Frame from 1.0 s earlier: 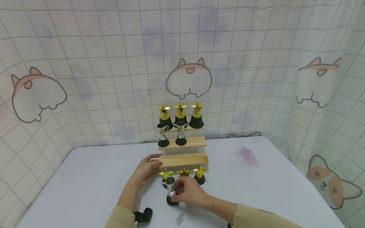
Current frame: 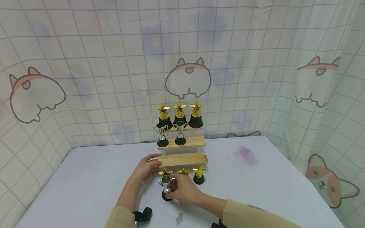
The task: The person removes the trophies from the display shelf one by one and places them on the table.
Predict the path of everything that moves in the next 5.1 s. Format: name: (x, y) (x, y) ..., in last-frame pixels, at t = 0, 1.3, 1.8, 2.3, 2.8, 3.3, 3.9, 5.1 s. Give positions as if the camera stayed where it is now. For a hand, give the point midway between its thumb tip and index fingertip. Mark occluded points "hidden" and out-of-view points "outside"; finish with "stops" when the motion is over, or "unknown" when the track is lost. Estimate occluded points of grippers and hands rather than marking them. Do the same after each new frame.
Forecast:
right hand: (167, 187) (177, 189) (183, 181) (187, 168) (189, 153) (187, 145) (185, 138) (178, 136)

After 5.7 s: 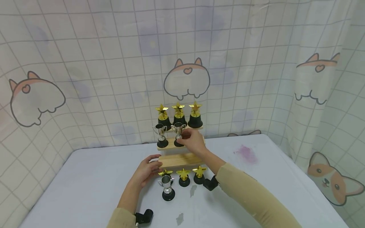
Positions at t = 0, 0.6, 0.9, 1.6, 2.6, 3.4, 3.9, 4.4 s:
silver cup trophy: (179, 135) (180, 136) (180, 137) (182, 140) (185, 152) (187, 163) (189, 172) (187, 180)
right hand: (178, 137) (179, 138) (179, 139) (180, 143) (184, 153) (186, 165) (187, 172) (185, 181)

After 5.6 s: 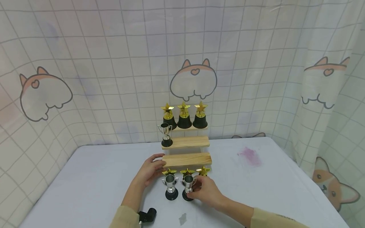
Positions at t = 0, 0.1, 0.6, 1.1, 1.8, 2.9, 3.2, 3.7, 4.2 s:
right hand: (187, 188) (187, 189) (187, 187) (187, 185) (200, 177) (192, 147) (188, 142) (180, 137) (171, 137)

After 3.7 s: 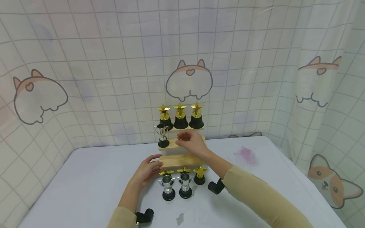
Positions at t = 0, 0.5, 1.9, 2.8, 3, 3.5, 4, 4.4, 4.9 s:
silver cup trophy: (163, 136) (163, 136) (163, 136) (163, 136) (163, 137) (166, 138) (171, 140) (176, 143) (181, 149)
right hand: (177, 138) (168, 137) (164, 138) (163, 138) (164, 138) (167, 140) (171, 143) (176, 146) (181, 151)

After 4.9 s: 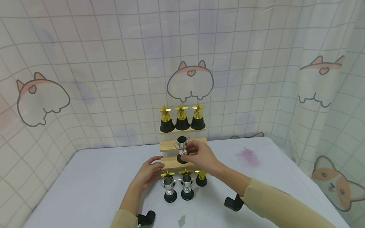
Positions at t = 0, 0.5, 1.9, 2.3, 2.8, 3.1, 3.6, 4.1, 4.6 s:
silver cup trophy: (182, 150) (191, 152) (208, 171) (207, 179) (206, 181) (205, 184) stops
right hand: (182, 152) (189, 155) (206, 173) (205, 180) (204, 182) (203, 185) (203, 187) (206, 186) (213, 176)

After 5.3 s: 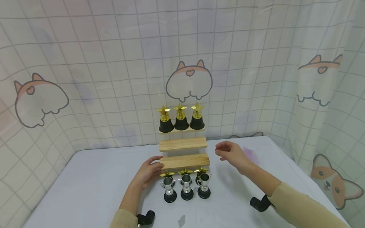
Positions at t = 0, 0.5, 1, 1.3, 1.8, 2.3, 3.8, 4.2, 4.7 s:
gold star trophy with tall black base: (197, 117) (197, 117) (197, 117) (197, 117) (197, 117) (197, 118) (201, 120) (202, 123) (202, 129)
right hand: (214, 148) (210, 135) (205, 127) (203, 123) (199, 118) (197, 116) (201, 119) (201, 122) (202, 128)

